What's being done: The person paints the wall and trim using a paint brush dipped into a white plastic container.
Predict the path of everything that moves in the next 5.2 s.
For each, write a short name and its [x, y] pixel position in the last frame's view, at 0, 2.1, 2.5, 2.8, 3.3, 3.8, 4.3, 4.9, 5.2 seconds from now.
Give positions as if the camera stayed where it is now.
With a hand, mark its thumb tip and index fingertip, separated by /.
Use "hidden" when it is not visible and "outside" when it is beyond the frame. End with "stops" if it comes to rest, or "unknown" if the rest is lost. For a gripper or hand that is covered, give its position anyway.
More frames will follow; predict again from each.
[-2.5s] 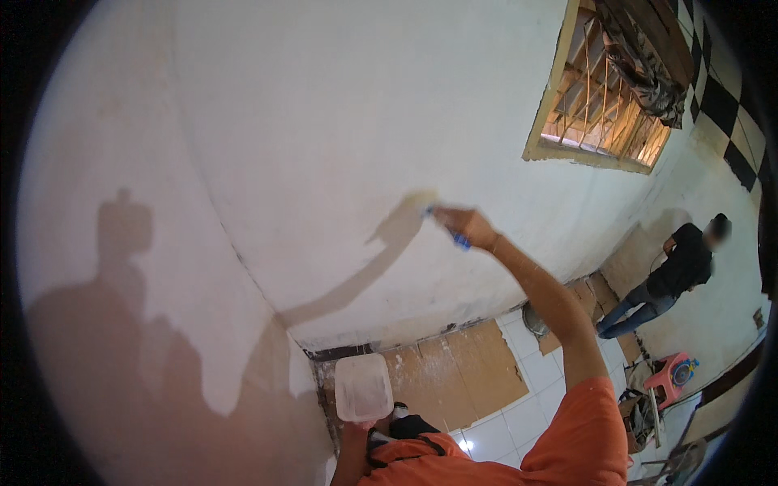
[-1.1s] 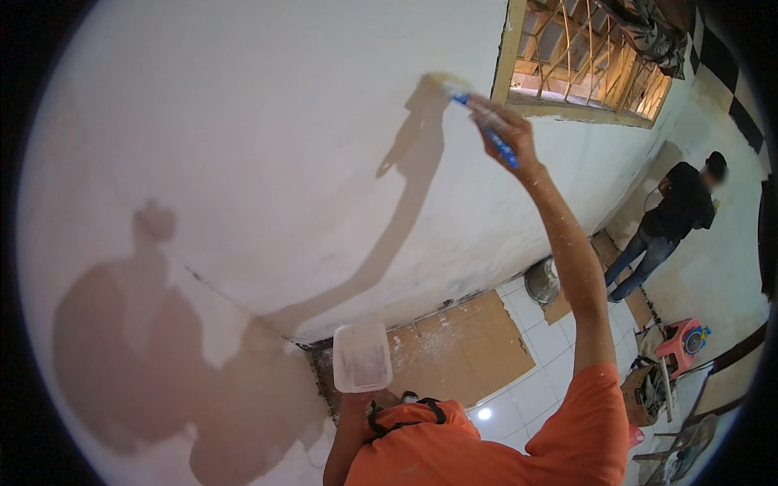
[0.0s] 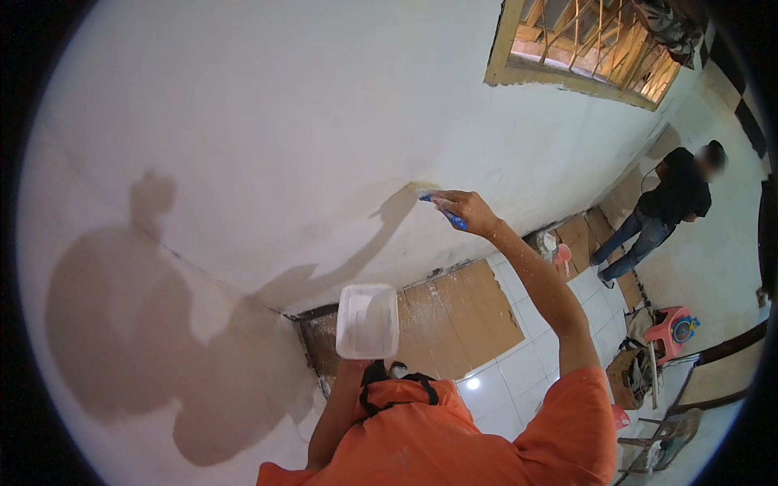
blue-handled paint brush: [434, 200] [443, 318] [438, 320] [441, 341] [462, 327] [444, 316] [425, 323] [430, 239] [433, 259]
white plastic container: [367, 322] [424, 317] [419, 320] [421, 324] [419, 321] [418, 318] [411, 319] [377, 323] [380, 333]
left hand: [347, 315]/[371, 300] [402, 310]/[425, 302] [397, 312]/[422, 305] [399, 317]/[426, 311] [407, 310]/[426, 302] [410, 309]/[422, 303] [397, 310]/[406, 304] [366, 318]/[390, 313] [368, 325]/[391, 323]
right hand: [449, 208]/[438, 197] [449, 327]/[447, 317] [448, 327]/[448, 320] [455, 350]/[453, 344] [496, 356]/[486, 346] [459, 345]/[459, 340] [441, 342]/[442, 337] [433, 252]/[432, 261] [439, 270]/[439, 278]

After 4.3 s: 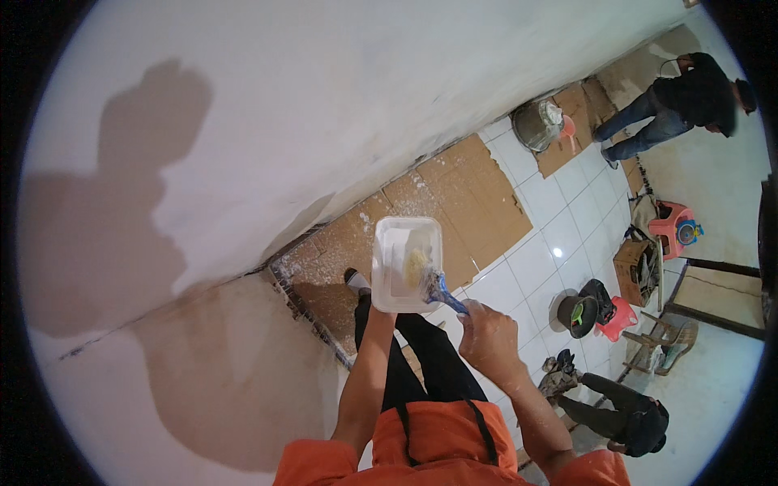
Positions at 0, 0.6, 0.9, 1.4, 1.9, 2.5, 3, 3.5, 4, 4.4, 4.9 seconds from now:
blue-handled paint brush: [435, 288] [411, 130] [417, 157] [421, 131] [446, 118] [392, 161] [394, 183] [391, 133] [390, 150] [392, 164] [437, 117]
white plastic container: [406, 265] [359, 290] [366, 295] [372, 299] [370, 305] [355, 310] [354, 313] [353, 318] [357, 317] [361, 316] [356, 330]
left hand: [383, 257]/[393, 240] [340, 286]/[374, 266] [346, 286]/[377, 272] [386, 293]/[375, 279] [351, 295]/[380, 282] [336, 302]/[366, 285] [333, 306]/[363, 289] [330, 314]/[360, 293] [331, 315]/[358, 296] [332, 317]/[358, 298] [328, 333]/[350, 313]
right hand: [467, 317]/[467, 308] [421, 152]/[420, 166] [430, 173]/[431, 182] [429, 155]/[426, 170] [455, 151]/[453, 171] [411, 181]/[410, 194] [403, 198]/[404, 210] [408, 172]/[399, 176] [406, 182]/[400, 185] [402, 188]/[399, 189] [444, 164]/[433, 162]

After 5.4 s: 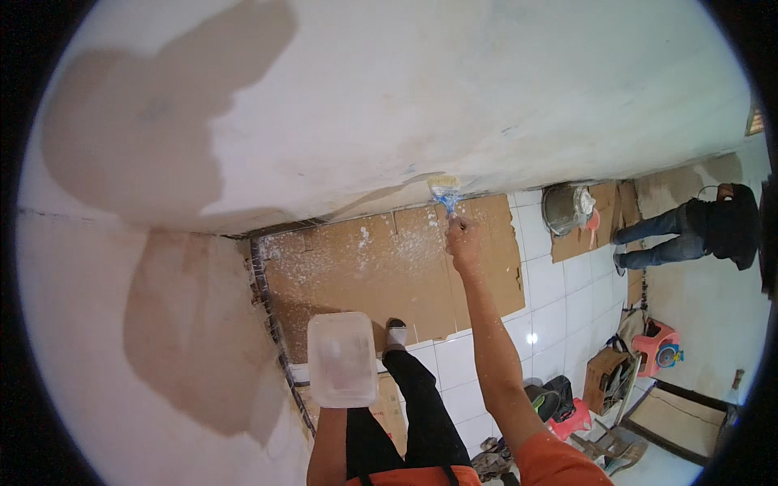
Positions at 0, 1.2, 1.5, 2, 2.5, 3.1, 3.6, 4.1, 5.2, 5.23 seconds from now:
blue-handled paint brush: [447, 197] [517, 158] [469, 194] [544, 144] [516, 164] [429, 324] [411, 305] [424, 321] [515, 166] [510, 162]
white plastic container: [342, 360] [351, 378] [356, 373] [349, 377] [351, 377] [403, 315] [415, 318] [408, 305] hidden hidden
left hand: [310, 350]/[341, 336] [320, 372]/[356, 354] [323, 365]/[363, 345] [323, 371]/[353, 351] [327, 369]/[354, 354] [367, 316]/[391, 300] [378, 316]/[406, 299] [376, 300]/[398, 288] unknown
right hand: [454, 211]/[448, 216] [525, 188]/[511, 195] [479, 206]/[473, 214] [546, 175]/[532, 181] [529, 183]/[520, 195] [460, 360]/[457, 334] [429, 343]/[427, 319] [447, 365]/[447, 346] [523, 189]/[514, 210] [518, 187]/[510, 206]

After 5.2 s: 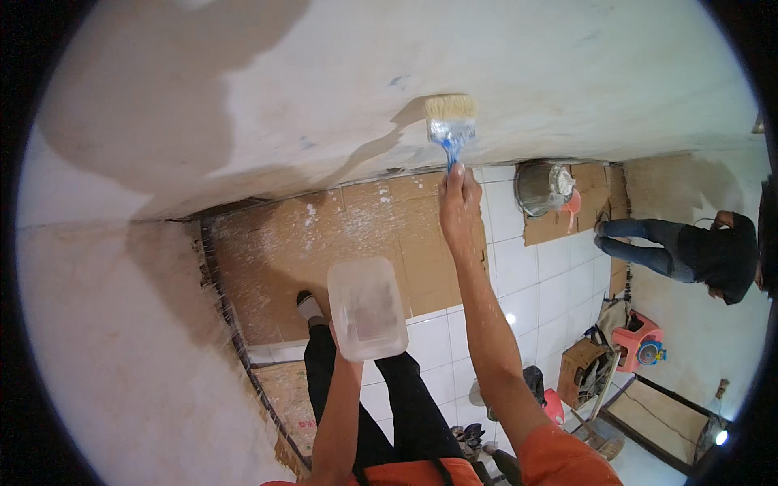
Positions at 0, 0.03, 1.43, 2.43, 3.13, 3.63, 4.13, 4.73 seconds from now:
blue-handled paint brush: [451, 134] [447, 128] [426, 137] [425, 132] [498, 115] [473, 136] [468, 153] [523, 122]
right hand: [459, 164]/[450, 190] [455, 161]/[446, 185] [429, 164]/[422, 187] [424, 164]/[416, 182] [500, 148]/[483, 169] [484, 156]/[482, 178] [473, 171]/[472, 192] [520, 149]/[510, 171]

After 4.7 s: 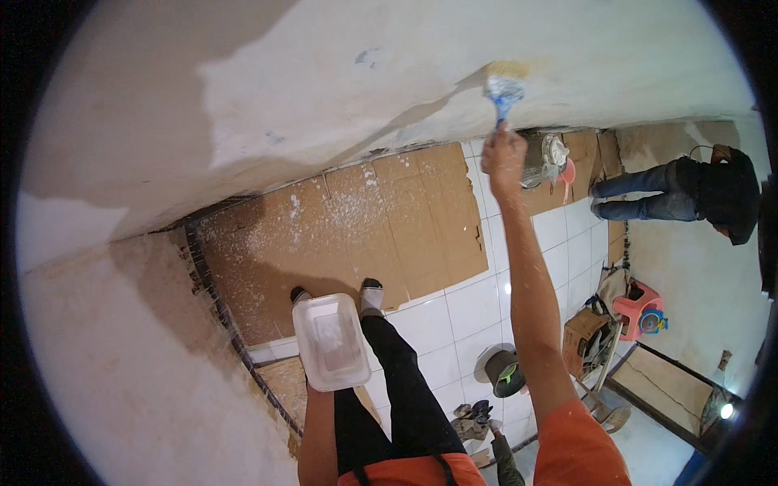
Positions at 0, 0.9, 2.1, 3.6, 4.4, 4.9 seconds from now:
blue-handled paint brush: [504, 92] [481, 122] [563, 90] [437, 281] [377, 296] [433, 299]
white plastic container: hidden [334, 340] [330, 342] [358, 293] [390, 302] [418, 281]
right hand: [503, 123]/[494, 147] [488, 142]/[484, 163] [559, 122]/[552, 142] [439, 331]/[444, 312] [388, 343]/[387, 314] [451, 333]/[453, 315]

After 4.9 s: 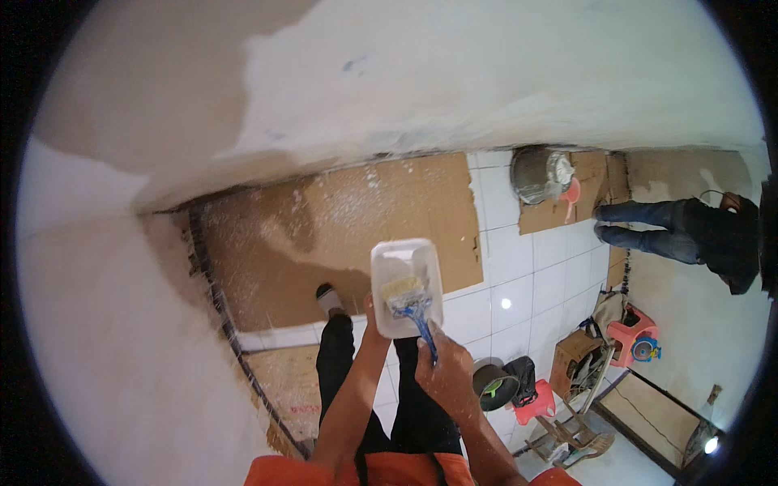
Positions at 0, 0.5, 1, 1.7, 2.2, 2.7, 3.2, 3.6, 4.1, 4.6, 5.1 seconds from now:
blue-handled paint brush: [413, 307] [449, 296] [469, 277] [528, 125] [639, 95] [537, 121] [533, 136] [633, 108] [559, 128] [574, 121] [636, 112]
white plastic container: [406, 288] [421, 270] [431, 255] [412, 290] [410, 296] [392, 310] hidden hidden hidden hidden hidden
left hand: [368, 290]/[401, 275] [383, 274]/[410, 263] [396, 256]/[419, 250] [387, 279]/[410, 271] [383, 289]/[404, 279] [359, 310]/[378, 297] unknown
right hand: [426, 344]/[431, 325] [466, 329]/[467, 321] [494, 309]/[486, 311] [535, 154]/[524, 155] [634, 138]/[616, 130] [551, 147]/[542, 149] [545, 156]/[535, 158] [635, 148]/[623, 144] [572, 150]/[563, 154] [582, 149]/[572, 150] [640, 144]/[628, 144]

